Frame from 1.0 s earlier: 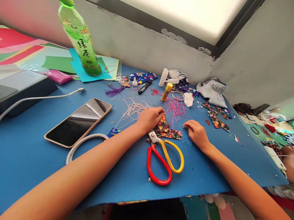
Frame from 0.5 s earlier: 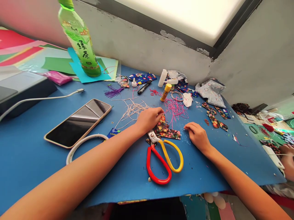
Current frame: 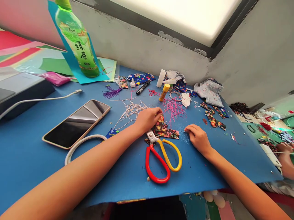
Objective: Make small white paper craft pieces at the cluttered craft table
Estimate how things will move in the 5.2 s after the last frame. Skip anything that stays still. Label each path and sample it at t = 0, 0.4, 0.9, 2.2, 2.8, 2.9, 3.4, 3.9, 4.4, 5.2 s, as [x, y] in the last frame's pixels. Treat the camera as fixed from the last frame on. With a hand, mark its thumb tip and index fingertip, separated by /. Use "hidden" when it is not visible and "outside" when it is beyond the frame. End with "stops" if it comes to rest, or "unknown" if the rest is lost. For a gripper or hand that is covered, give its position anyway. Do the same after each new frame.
small thin white paper strip: [185, 131] [186, 134] [188, 139] [184, 126] [186, 131] [187, 131] [189, 138] [190, 142] [186, 128] [185, 127]
left hand: [161, 114]/[162, 114] [161, 114]/[162, 114] [161, 114]/[162, 114] [173, 133]/[170, 134] stops
right hand: [184, 132]/[183, 128] [186, 135]/[185, 131] [188, 139]/[187, 136] [183, 126]/[182, 122] [186, 132]/[185, 127] [186, 133]/[185, 128] [188, 138]/[187, 134] [191, 143]/[189, 140] [187, 129]/[186, 125] [185, 127]/[184, 124]

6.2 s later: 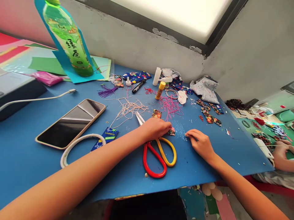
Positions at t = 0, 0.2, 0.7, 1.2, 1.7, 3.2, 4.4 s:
small thin white paper strip: [186, 136] [186, 139] [188, 139] [186, 136] [187, 141] [183, 135] [177, 123]
right hand: [186, 135]/[185, 135] [187, 138]/[186, 138] [192, 135]/[188, 139] [190, 132]/[187, 136] [193, 139]/[188, 141] [183, 134]/[183, 133] [176, 123]/[176, 120]

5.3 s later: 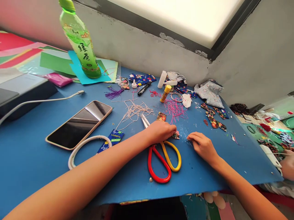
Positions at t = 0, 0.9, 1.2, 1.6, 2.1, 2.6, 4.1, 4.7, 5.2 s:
small thin white paper strip: [187, 140] [182, 127] [180, 121] [189, 135] [189, 137] hidden hidden hidden hidden
left hand: [174, 131]/[172, 132] [173, 131]/[172, 132] [173, 132]/[172, 132] [174, 131]/[172, 133] [174, 131]/[172, 132] [174, 132]/[172, 132] [174, 132]/[172, 133] [172, 130]/[177, 130] [175, 121]/[172, 123]
right hand: [189, 138]/[187, 138] [181, 127]/[181, 124] [179, 122]/[179, 118] [189, 135]/[188, 133] [190, 138]/[189, 135] unknown

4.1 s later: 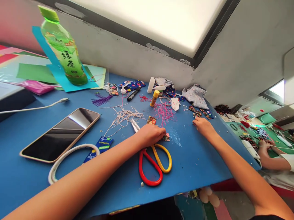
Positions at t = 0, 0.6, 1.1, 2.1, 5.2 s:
smartphone in a beige case: [62, 134] [62, 134] [62, 134] [79, 121] [63, 112]
left hand: [164, 134]/[162, 135] [162, 132]/[166, 132] [164, 123]/[161, 125] [87, 128]/[66, 110] [78, 124]/[28, 96]
right hand: [190, 126]/[190, 121] [194, 120]/[194, 117] [189, 122]/[188, 121] [187, 125]/[186, 123] unknown

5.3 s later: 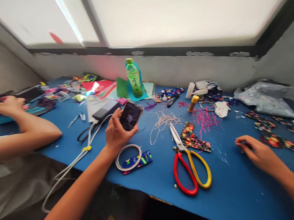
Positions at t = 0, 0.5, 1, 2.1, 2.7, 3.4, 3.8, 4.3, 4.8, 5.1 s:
smartphone in a beige case: [130, 117] [129, 120] [125, 126] stops
small thin white paper strip: hidden hidden hidden [219, 172] [211, 175] hidden hidden hidden hidden hidden
left hand: [135, 125]/[119, 108] [137, 125]/[123, 112] [191, 156]/[192, 150] [208, 178]/[207, 169] [208, 179]/[207, 181] [195, 158]/[190, 167] [166, 121]/[163, 126] [166, 124]/[167, 122] [163, 119]/[163, 119] [162, 120]/[162, 120]
right hand: [238, 144]/[236, 144] [238, 163]/[231, 165] [236, 165]/[230, 166] [231, 169]/[222, 172] [222, 172]/[213, 175] [239, 164]/[234, 165] [238, 164]/[231, 167] [225, 161]/[226, 159] [219, 153]/[219, 150] [216, 148]/[216, 145]

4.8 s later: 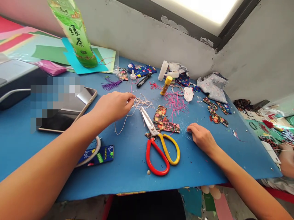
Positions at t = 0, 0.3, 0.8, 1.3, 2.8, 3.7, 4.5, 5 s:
left hand: [133, 101]/[133, 100] [132, 102]/[133, 101] [131, 100]/[131, 94] [127, 95]/[125, 96] [130, 99]/[128, 103] [131, 100]/[128, 102] [165, 146]/[166, 132] [163, 141]/[163, 134]
right hand: [186, 132]/[186, 129] [184, 128]/[184, 125] [179, 119]/[180, 115] [180, 120]/[181, 117] [182, 118]/[181, 115] [189, 128]/[188, 125] [197, 133]/[191, 133] [190, 133]/[190, 131]

